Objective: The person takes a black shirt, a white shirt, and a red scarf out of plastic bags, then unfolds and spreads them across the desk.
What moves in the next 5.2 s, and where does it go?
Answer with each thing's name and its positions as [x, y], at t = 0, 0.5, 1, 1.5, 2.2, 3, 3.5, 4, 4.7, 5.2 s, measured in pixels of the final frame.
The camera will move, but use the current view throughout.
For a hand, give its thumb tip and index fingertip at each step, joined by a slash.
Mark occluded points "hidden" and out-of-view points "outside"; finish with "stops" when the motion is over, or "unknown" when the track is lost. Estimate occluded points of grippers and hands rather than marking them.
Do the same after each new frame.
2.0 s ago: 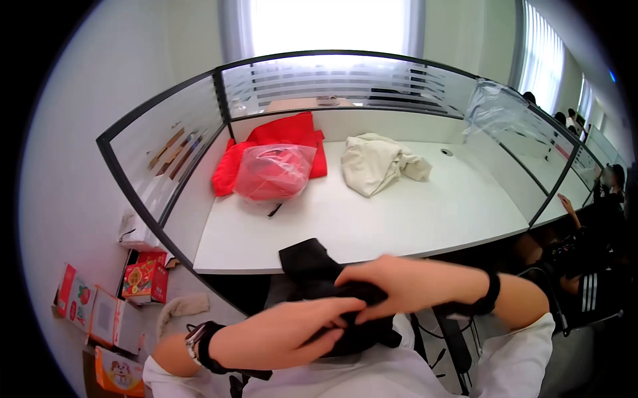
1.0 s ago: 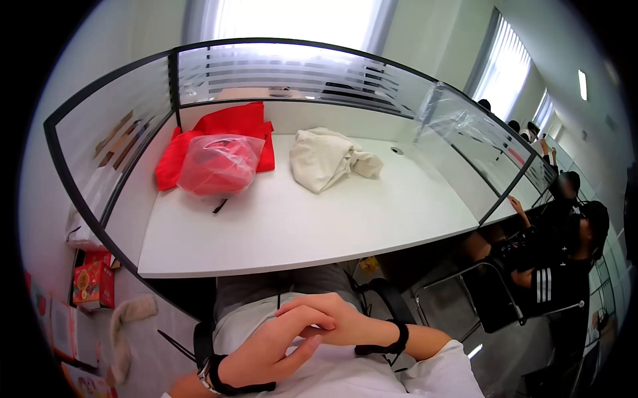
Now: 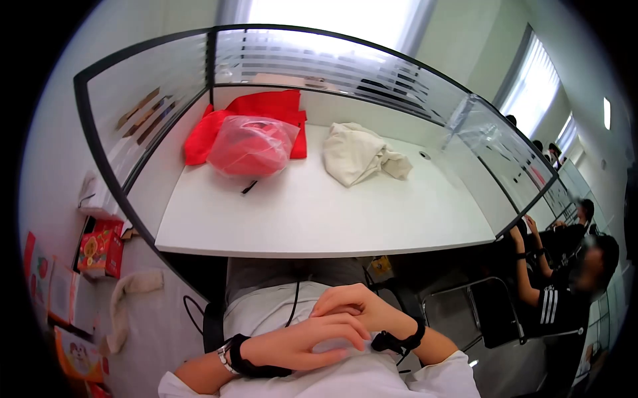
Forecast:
white shirt: [360, 153] [360, 153] [362, 158] [402, 204] [343, 189] [410, 208] [379, 264] [551, 79] hidden hidden
clear plastic bag: [253, 146] [253, 146] [253, 146] [253, 146] [253, 146] [253, 146] [253, 146] [253, 146] [253, 146] [256, 119]
red fringed scarf: [252, 149] [252, 149] [252, 149] [252, 149] [252, 149] [252, 149] [252, 149] [252, 149] [252, 149] [259, 124]
left hand: [346, 351]/[363, 349] [325, 305]/[335, 306] [316, 294]/[324, 296] [324, 306]/[336, 266] [185, 117]/[186, 114] [430, 93]/[440, 111] [411, 192]/[401, 170] [322, 160]/[322, 144] [261, 188]/[262, 170] [274, 66]/[271, 64]
right hand: [330, 325]/[316, 311] [362, 181]/[347, 158] [389, 110]/[381, 106] [465, 77]/[441, 65] [540, 109]/[530, 88] [470, 121]/[450, 114] [392, 221]/[391, 191] [539, 135]/[537, 130] [357, 216]/[353, 199] [350, 233]/[341, 202]

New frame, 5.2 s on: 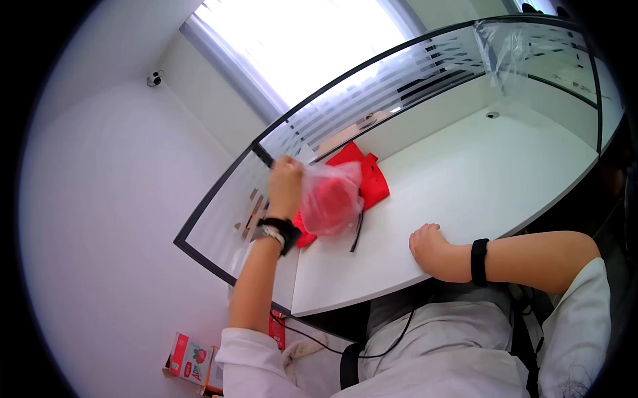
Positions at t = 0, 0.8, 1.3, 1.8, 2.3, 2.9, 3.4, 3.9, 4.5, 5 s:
clear plastic bag: [329, 197] [283, 161] [373, 132] outside [547, 19] [594, 97] hidden hidden [567, 338] [567, 338]
red fringed scarf: [329, 204] [386, 231] [386, 231] [396, 243] [397, 242] [403, 233] [405, 233] [406, 233] [394, 238] [382, 236]
red fringed scarf: hidden [392, 252] hidden hidden hidden hidden hidden hidden [424, 244] [415, 247]
left hand: [299, 169]/[297, 169] [221, 96]/[224, 95] [376, 223]/[383, 208] [384, 299]/[391, 252] [367, 273]/[376, 231] [376, 256]/[376, 227] [377, 258]/[375, 228] [377, 256]/[376, 229] [379, 248]/[382, 224] [388, 244]/[389, 223]
right hand: [436, 255]/[418, 232] [427, 193]/[425, 196] [377, 173]/[355, 184] [500, 10]/[505, 2] [523, 150]/[527, 151] [572, 129]/[572, 120] unknown

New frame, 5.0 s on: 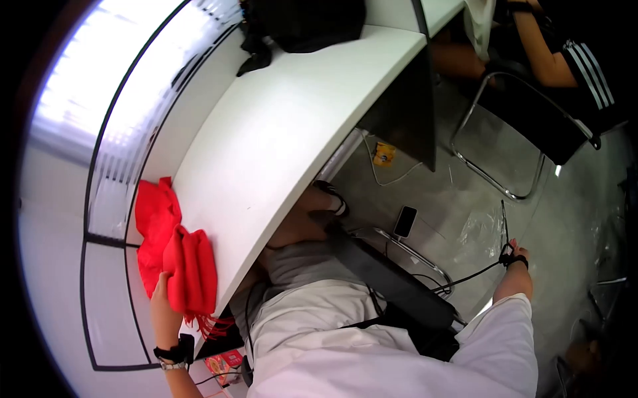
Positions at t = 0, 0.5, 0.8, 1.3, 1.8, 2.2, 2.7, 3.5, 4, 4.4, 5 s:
clear plastic bag: [482, 232] [482, 232] [482, 232] [482, 232] [484, 230] [520, 240] hidden hidden hidden hidden hidden
red fringed scarf: [185, 271] [192, 264] [191, 261] [190, 254] [188, 247] [187, 242] [178, 262] [172, 281] [164, 283] [165, 281] [147, 291]
red fringed scarf: [205, 274] hidden hidden hidden hidden hidden [200, 258] [191, 288] [187, 307] stops
left hand: [178, 290]/[169, 270] [183, 284]/[172, 266] [184, 279]/[175, 254] [194, 250]/[187, 225] [194, 236]/[187, 210] [183, 264]/[173, 237] [186, 295]/[164, 278] [184, 304]/[165, 293] [166, 298]/[158, 288] [170, 297]/[167, 288] [162, 313]/[160, 299]
right hand: [521, 239]/[518, 236] [489, 268]/[485, 266] [478, 270]/[476, 269] [468, 276]/[467, 277] [476, 259]/[472, 259] [508, 246]/[506, 240] unknown

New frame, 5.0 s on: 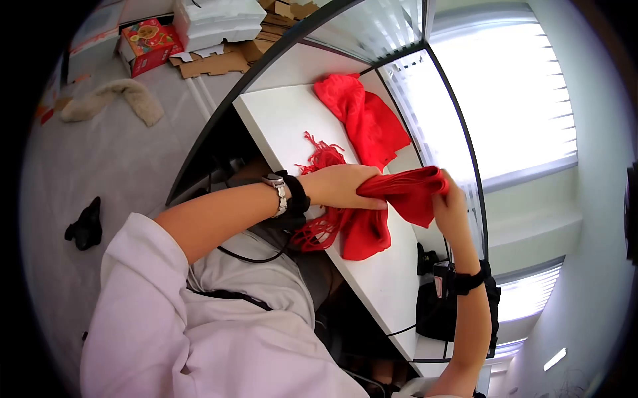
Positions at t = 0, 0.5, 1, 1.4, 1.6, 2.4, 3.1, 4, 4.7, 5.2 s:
red fringed scarf: [401, 193] [444, 176] [475, 185] [436, 193] [418, 226] [543, 277] hidden hidden hidden hidden
red fringed scarf: [359, 231] [359, 231] [359, 231] [359, 231] [359, 231] [359, 231] [359, 231] [370, 227] [384, 232] [449, 325]
left hand: [381, 204]/[378, 186] [381, 191]/[374, 175] [454, 172]/[427, 155] [433, 135]/[414, 120] [451, 189]/[430, 169] [532, 105]/[527, 129] [575, 141]/[541, 151] [420, 263]/[439, 265] [348, 256]/[371, 240] [455, 296]/[475, 289]
right hand: [434, 187]/[428, 175] [506, 150]/[503, 145] [545, 155]/[533, 157] [495, 174]/[481, 171] [470, 181]/[452, 168] [523, 291]/[524, 282] [400, 248]/[401, 232] [385, 248]/[388, 239] [409, 254]/[408, 237] [462, 320]/[465, 308]

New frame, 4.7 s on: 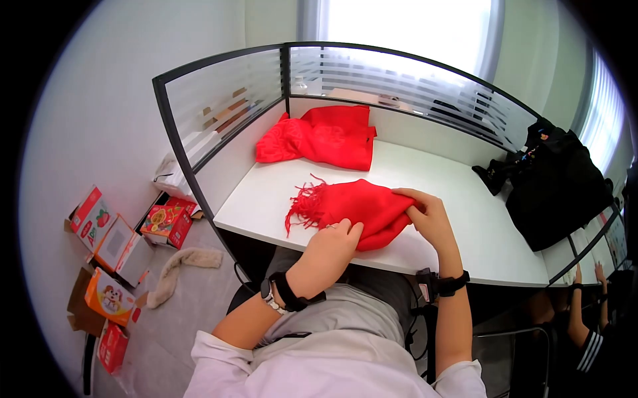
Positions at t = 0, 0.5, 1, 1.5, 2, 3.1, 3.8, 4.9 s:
red fringed scarf: [357, 211] [395, 263] [375, 275] [400, 280] [395, 289] [585, 231] hidden hidden
red garment: [321, 137] [321, 137] [321, 137] [321, 137] [321, 137] [321, 137] [321, 137] [353, 160]
left hand: [353, 250]/[358, 224] [346, 237]/[355, 216] [382, 215]/[385, 204] [365, 219]/[377, 198] [382, 277]/[392, 256] [323, 237]/[323, 234] [347, 176]/[348, 164] [424, 173]/[416, 163]
right hand: [410, 203]/[397, 191] [470, 232]/[457, 217] [440, 265]/[437, 240] [462, 253]/[477, 239] [391, 301]/[397, 266] [492, 184]/[487, 186] [485, 179]/[484, 176] [433, 186]/[429, 162]

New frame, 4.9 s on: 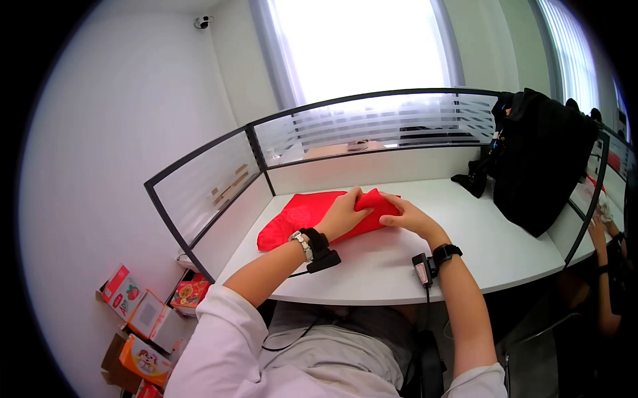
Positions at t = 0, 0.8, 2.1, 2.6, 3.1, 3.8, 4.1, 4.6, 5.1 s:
red garment: [321, 213] [357, 215] [326, 270] [315, 321] [424, 173] hidden hidden hidden hidden
black garment: [543, 161] [543, 161] [543, 161] [543, 161] [543, 161] [543, 161] [524, 163] [423, 192] [303, 260]
left hand: [370, 206]/[361, 199] [292, 246]/[293, 234] [214, 214]/[227, 216] [254, 256]/[266, 266] [226, 256]/[229, 242] [187, 265]/[187, 261] [200, 281]/[198, 279] [239, 292]/[238, 286] [298, 308]/[297, 271]
right hand: [380, 216]/[379, 193] [413, 172]/[409, 175] [349, 188]/[347, 193] [262, 244]/[274, 237] [421, 105]/[425, 106] [546, 192]/[553, 217] [515, 169]/[519, 180] [385, 191]/[383, 192] [292, 305]/[293, 295]

